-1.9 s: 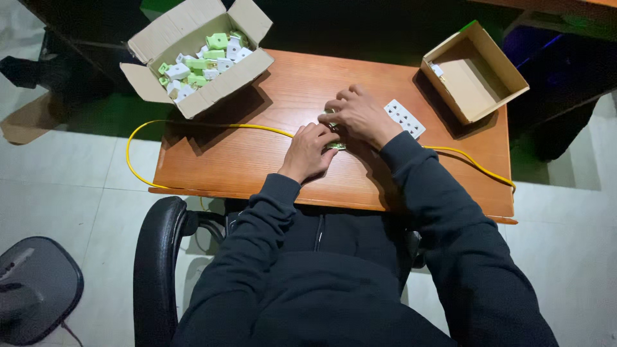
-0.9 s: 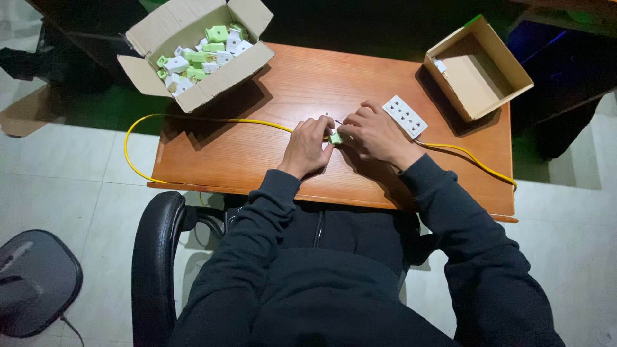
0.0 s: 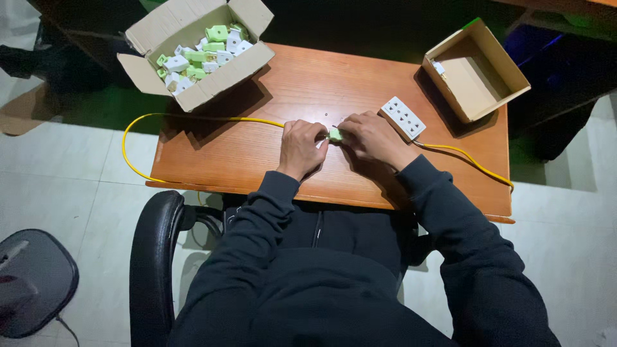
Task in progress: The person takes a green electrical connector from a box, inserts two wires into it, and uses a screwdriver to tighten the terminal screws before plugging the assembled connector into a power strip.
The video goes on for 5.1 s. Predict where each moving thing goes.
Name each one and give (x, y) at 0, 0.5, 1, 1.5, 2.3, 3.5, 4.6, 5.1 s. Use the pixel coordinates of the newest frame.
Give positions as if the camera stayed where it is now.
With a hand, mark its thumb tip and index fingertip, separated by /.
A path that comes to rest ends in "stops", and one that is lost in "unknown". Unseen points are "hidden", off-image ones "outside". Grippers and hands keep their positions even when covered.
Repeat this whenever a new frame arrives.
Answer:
green plug cover: (335, 134) (337, 131) (347, 122) (342, 125) (347, 124) stops
right hand: (351, 147)/(343, 131) (345, 139)/(340, 127) (350, 132)/(348, 118) (349, 133)/(345, 129) (346, 141)/(343, 139) stops

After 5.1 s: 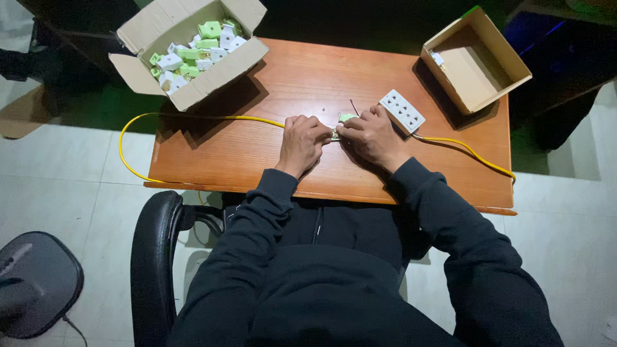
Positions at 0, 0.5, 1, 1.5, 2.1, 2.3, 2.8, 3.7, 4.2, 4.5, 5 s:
green plug cover: (345, 118) (345, 118) (346, 119) (340, 127) (335, 127) (331, 132) (330, 132) (335, 138) (334, 142) (334, 143) (332, 137)
left hand: (332, 137)/(332, 137) (331, 137)/(333, 136) (327, 137)/(332, 137) (329, 136)/(330, 138) (326, 139)/(324, 137) (328, 139)/(320, 133) (328, 141)/(327, 129) (330, 145)/(330, 139) stops
right hand: (344, 134)/(343, 132) (340, 138)/(342, 133) (356, 131)/(348, 111) (350, 138)/(341, 124) (349, 138)/(340, 126) (344, 140)/(337, 135) (343, 139)/(338, 138) (341, 144)/(336, 131) (339, 154)/(338, 138) (334, 154)/(337, 133) (333, 147)/(329, 133)

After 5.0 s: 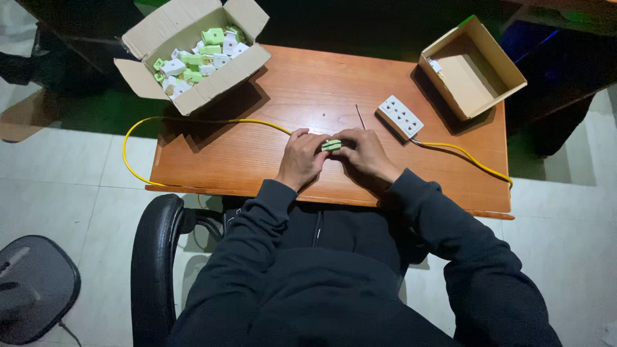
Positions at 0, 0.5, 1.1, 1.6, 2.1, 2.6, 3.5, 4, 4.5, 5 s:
green two-prong plug body: (332, 147) (331, 146) (322, 135) (310, 122) (312, 121) (303, 114) (315, 118) (323, 118) (323, 118) (316, 114)
left hand: (329, 153)/(330, 137) (329, 150)/(327, 144) (324, 140)/(323, 134) (315, 128)/(312, 121) (315, 128)/(309, 117) (307, 119)/(304, 113) (317, 122)/(313, 116) (327, 127)/(320, 116) (328, 126)/(321, 117) (320, 121)/(315, 115)
right hand: (333, 152)/(328, 139) (337, 149)/(330, 141) (340, 146)/(333, 109) (320, 113)/(322, 117) (315, 121)/(311, 120) (331, 122)/(328, 114) (325, 117)/(324, 116) (326, 115)/(322, 112) (326, 121)/(321, 114) (321, 122)/(322, 111)

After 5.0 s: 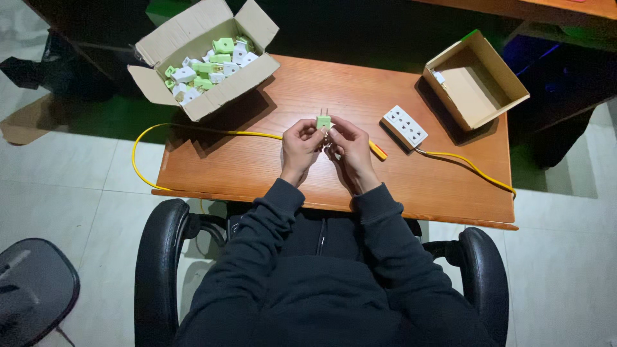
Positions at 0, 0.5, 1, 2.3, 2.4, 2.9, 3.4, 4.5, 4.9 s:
red and yellow screwdriver: (374, 147) (364, 141) (355, 140) (352, 136) (353, 137) (354, 135) (357, 135) (361, 139) (362, 139)
right hand: (327, 129)/(328, 118) (364, 148)/(366, 140) (365, 141)/(355, 138) (347, 137)/(358, 135) (344, 139)/(364, 138) (349, 135)/(372, 136) (348, 137)/(367, 130) (351, 142)/(366, 140) (351, 139)/(366, 139)

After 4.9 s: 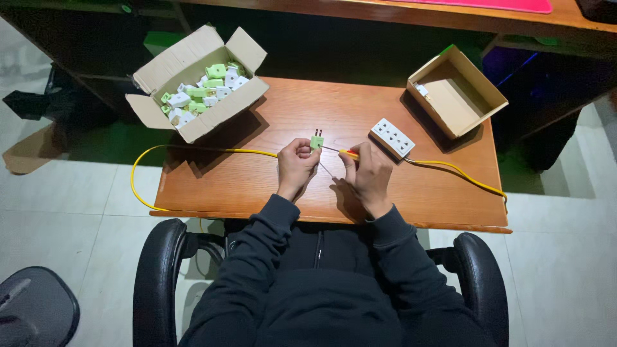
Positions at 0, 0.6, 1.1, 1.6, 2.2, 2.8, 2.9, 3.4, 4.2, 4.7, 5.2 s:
green two-prong plug body: (316, 142) (316, 143) (318, 144) (318, 143) (318, 143) (313, 139) (310, 138) (312, 141) (322, 161) stops
red and yellow screwdriver: (345, 152) (346, 153) (349, 153) (348, 153) (349, 157) (364, 131) (355, 115) (332, 112) stops
white power strip: (392, 139) (392, 139) (392, 139) (392, 139) (392, 139) (392, 139) (392, 139) (392, 139) (343, 160) (339, 161) (344, 165)
yellow cable: (235, 150) (235, 150) (235, 151) (236, 150) (235, 150) (233, 151) (233, 151) (235, 150) (232, 150) (236, 141) (243, 137)
left hand: (320, 151)/(313, 145) (318, 152)/(313, 145) (320, 154)/(315, 146) (319, 151)/(314, 146) (319, 153)/(315, 147) (314, 148)/(309, 141) (311, 148)/(306, 136) (316, 150)/(309, 128) (313, 162)/(322, 148) (316, 162)/(319, 151) (330, 152)/(328, 155)
right hand: (339, 153)/(354, 152) (342, 155)/(354, 152) (346, 153)/(357, 152) (349, 155)/(358, 153) (344, 156)/(358, 161) (362, 128)/(371, 133) (353, 119)/(356, 117) (339, 123)/(342, 108) (354, 177)/(351, 149) (347, 176)/(342, 149) (346, 178)/(342, 150)

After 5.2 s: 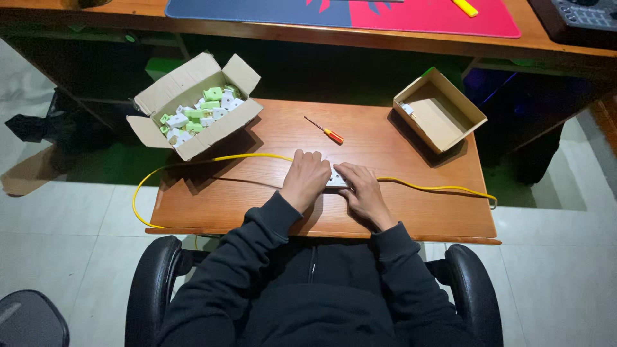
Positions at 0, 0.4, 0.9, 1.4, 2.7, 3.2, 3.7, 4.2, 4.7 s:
left hand: (322, 168)/(320, 171) (307, 194)/(310, 191) (317, 192)/(312, 167) stops

